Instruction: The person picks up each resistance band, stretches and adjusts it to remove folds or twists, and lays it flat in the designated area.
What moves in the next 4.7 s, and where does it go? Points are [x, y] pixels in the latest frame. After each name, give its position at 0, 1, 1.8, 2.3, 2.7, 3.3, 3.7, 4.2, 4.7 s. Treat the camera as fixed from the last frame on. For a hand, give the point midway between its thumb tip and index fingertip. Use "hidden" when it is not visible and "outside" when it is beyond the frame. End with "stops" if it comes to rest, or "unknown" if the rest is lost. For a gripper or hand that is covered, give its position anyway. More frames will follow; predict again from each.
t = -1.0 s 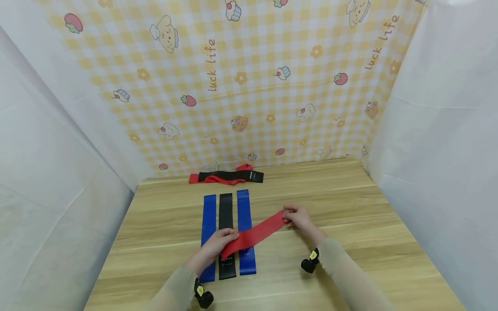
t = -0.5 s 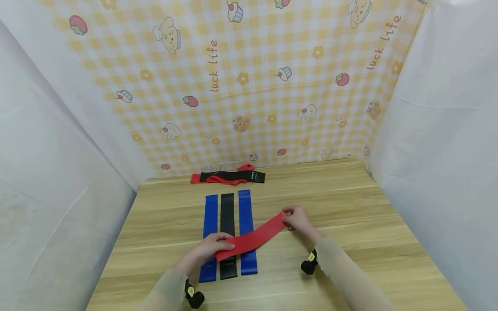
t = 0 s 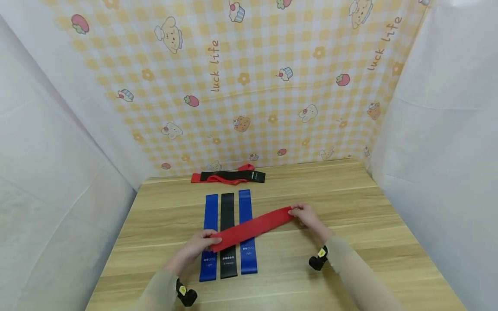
red resistance band: [252, 228] [254, 218] [254, 225] [253, 224] [253, 224] [248, 223] [249, 222] [251, 219] [255, 219]
left hand: [218, 241] [214, 226] [213, 225] [210, 213] [210, 213] [209, 199] [214, 192] [222, 184] [233, 180]
right hand: [287, 212] [294, 210] [291, 215] [289, 226] [287, 227] [278, 238] [279, 249] [274, 255] [271, 261]

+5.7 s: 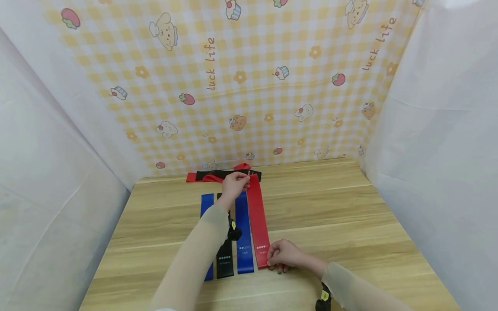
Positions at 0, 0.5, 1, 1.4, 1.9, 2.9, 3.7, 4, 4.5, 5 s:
left hand: [246, 178] [249, 180] [251, 182] [251, 181] [252, 182] [252, 186] [251, 195] [252, 199] stops
right hand: [265, 266] [266, 267] [266, 267] [265, 267] [266, 267] [266, 265] [267, 268] [267, 268] [267, 269] [264, 243]

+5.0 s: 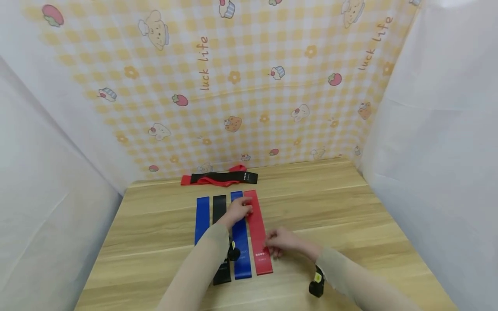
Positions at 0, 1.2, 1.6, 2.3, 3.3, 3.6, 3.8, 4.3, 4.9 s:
black resistance band: [224, 176] [224, 176] [223, 176] [220, 181] [222, 164] [228, 157] [233, 157] [250, 166] [259, 186]
left hand: [248, 203] [235, 195] [237, 191] [234, 182] [222, 173] [226, 173] [231, 177] [244, 199] [250, 224]
right hand: [261, 248] [249, 191] [247, 190] [237, 192] [224, 158] [230, 153] [234, 154] [250, 162] [253, 177]

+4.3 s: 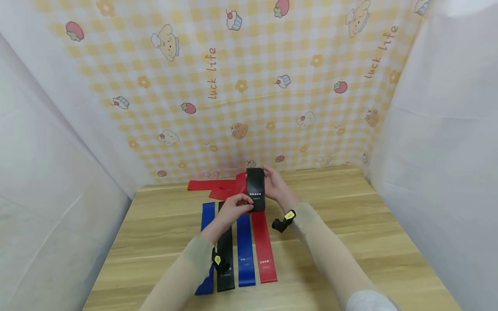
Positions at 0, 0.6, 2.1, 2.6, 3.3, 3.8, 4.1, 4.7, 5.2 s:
black resistance band: [255, 172] [265, 192] [277, 205] [282, 211] [283, 218] [280, 214] [277, 214] [277, 219] [279, 220]
left hand: [250, 205] [255, 230] [256, 228] [259, 234] [262, 242] [264, 244] [265, 255] [272, 264] [274, 263]
right hand: [256, 168] [259, 183] [283, 185] [293, 184] [295, 182] [288, 174] [282, 171] stops

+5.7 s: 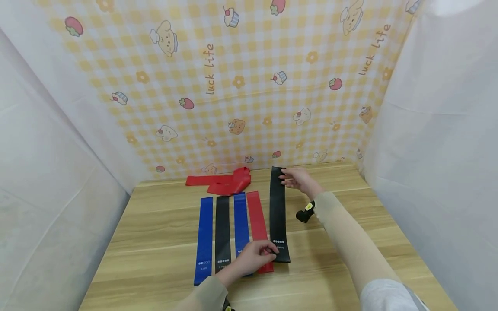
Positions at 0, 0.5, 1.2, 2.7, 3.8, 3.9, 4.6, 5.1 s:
black resistance band: [278, 214] [279, 218] [278, 221] [275, 224] stops
left hand: [276, 258] [281, 261] [284, 264] [280, 267] stops
right hand: [280, 171] [277, 175] [274, 179] [272, 184] [271, 186] [271, 186] [270, 188] [269, 190]

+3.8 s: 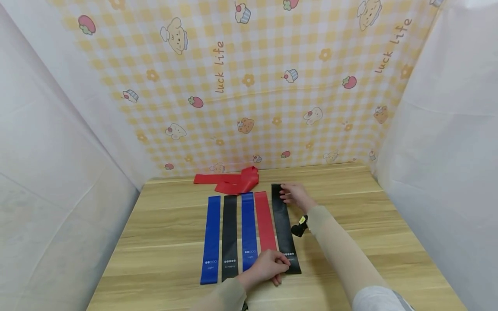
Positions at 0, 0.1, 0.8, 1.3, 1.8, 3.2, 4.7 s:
black resistance band: [282, 226] [282, 226] [282, 226] [282, 227] [282, 228] [280, 238] [280, 238]
red resistance band: [242, 182] [242, 182] [242, 182] [242, 182] [242, 182] [241, 184] [232, 175]
left hand: [288, 270] [288, 270] [288, 270] [288, 271] [288, 271] [237, 204] [222, 171]
right hand: [280, 186] [280, 187] [279, 189] [278, 190] [279, 190] [243, 185] [233, 184]

